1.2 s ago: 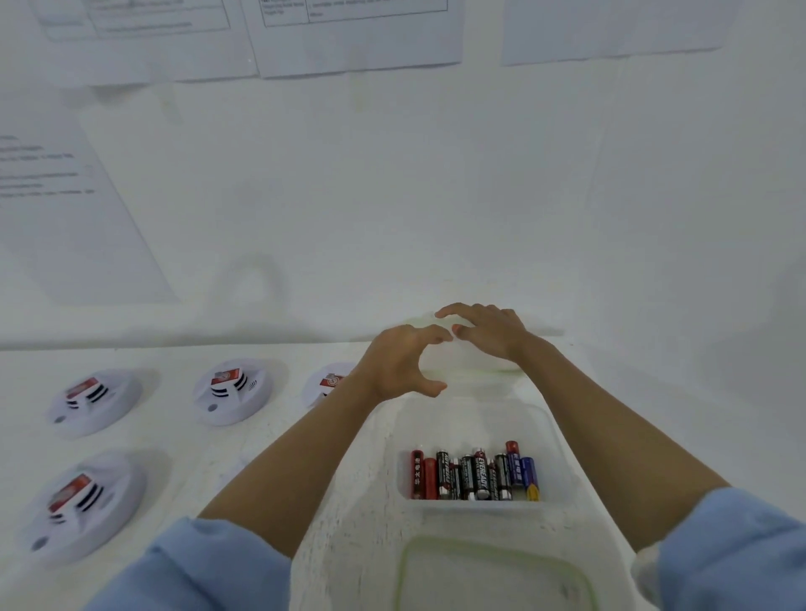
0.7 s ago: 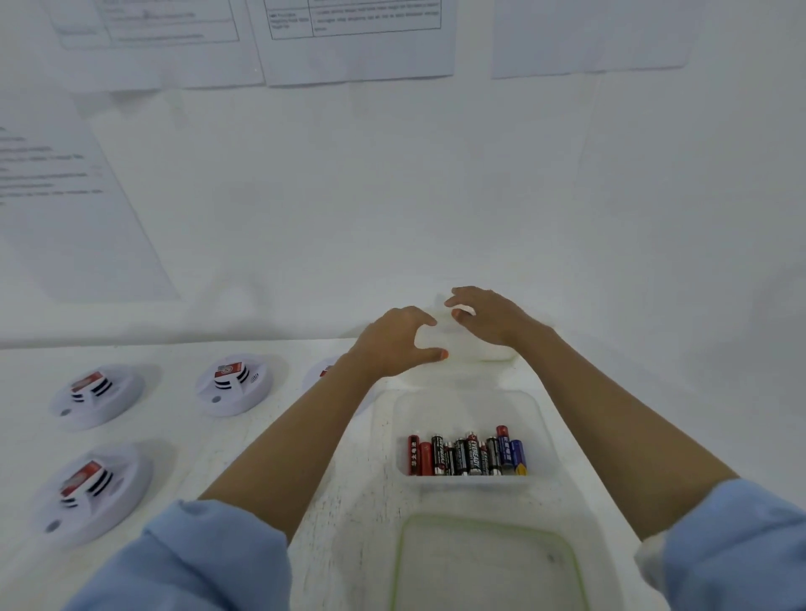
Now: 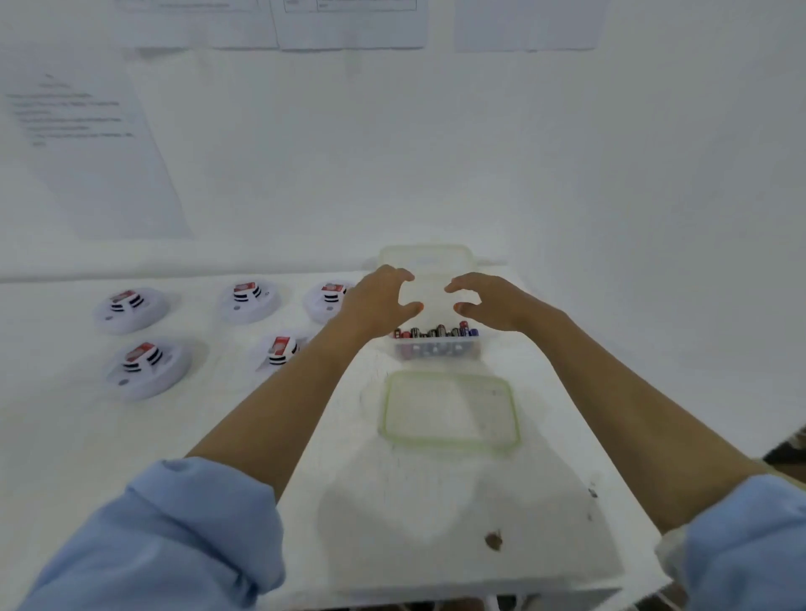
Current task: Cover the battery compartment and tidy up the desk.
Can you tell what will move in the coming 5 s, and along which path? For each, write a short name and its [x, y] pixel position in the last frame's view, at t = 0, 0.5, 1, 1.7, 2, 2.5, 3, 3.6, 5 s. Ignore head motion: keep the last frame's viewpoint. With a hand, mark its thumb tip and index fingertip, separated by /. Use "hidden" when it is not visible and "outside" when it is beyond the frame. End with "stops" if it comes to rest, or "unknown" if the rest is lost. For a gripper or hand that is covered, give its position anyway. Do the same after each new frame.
clear plastic lid with green rim: [450, 409] [446, 401] [446, 355] [442, 316] [441, 313] [439, 316] [439, 318] [435, 317] [431, 315]
left hand: [422, 300]/[411, 272] [344, 423]/[390, 401] [383, 364]/[382, 354] [392, 306]/[392, 299] [391, 305]/[389, 296] [393, 307]/[380, 290] [390, 313]/[375, 288] [388, 309]/[379, 294] [407, 318]/[390, 285]
right hand: [455, 305]/[444, 290] [548, 416]/[487, 402] [512, 367]/[508, 355] [482, 300]/[478, 291] [482, 303]/[478, 293] [486, 306]/[475, 291] [490, 309]/[477, 294] [485, 302]/[475, 294] [474, 307]/[467, 281]

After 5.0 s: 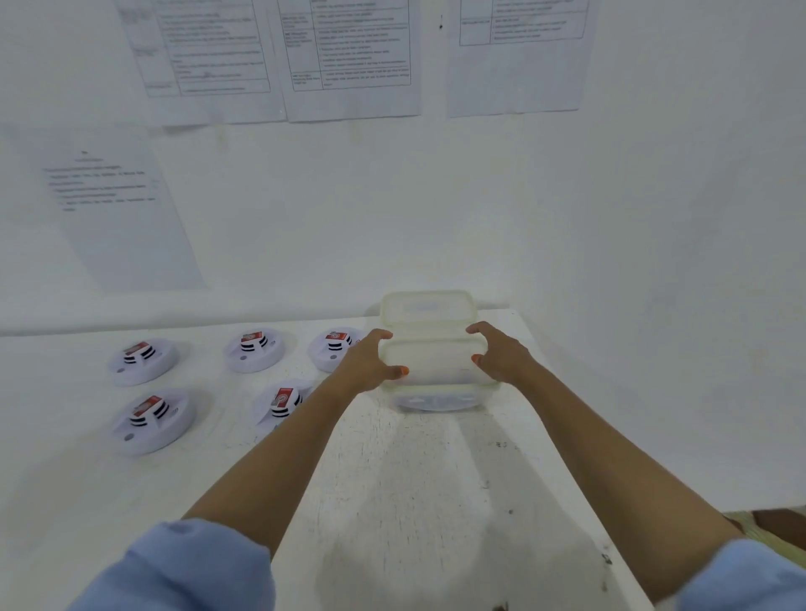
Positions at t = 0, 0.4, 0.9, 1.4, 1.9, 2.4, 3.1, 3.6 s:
left hand: [409, 367]/[392, 334] [438, 383]/[430, 342] [437, 402]/[432, 337] [436, 399]/[426, 336] [436, 399]/[424, 338] [435, 399]/[421, 347] [416, 397]/[424, 361] [413, 387]/[423, 353]
right hand: [476, 355]/[468, 329] [440, 346]/[429, 330] [429, 339]/[418, 331] [429, 339]/[417, 331] [429, 339]/[418, 331] [429, 340]/[422, 334] [449, 402]/[439, 358] [449, 392]/[437, 352]

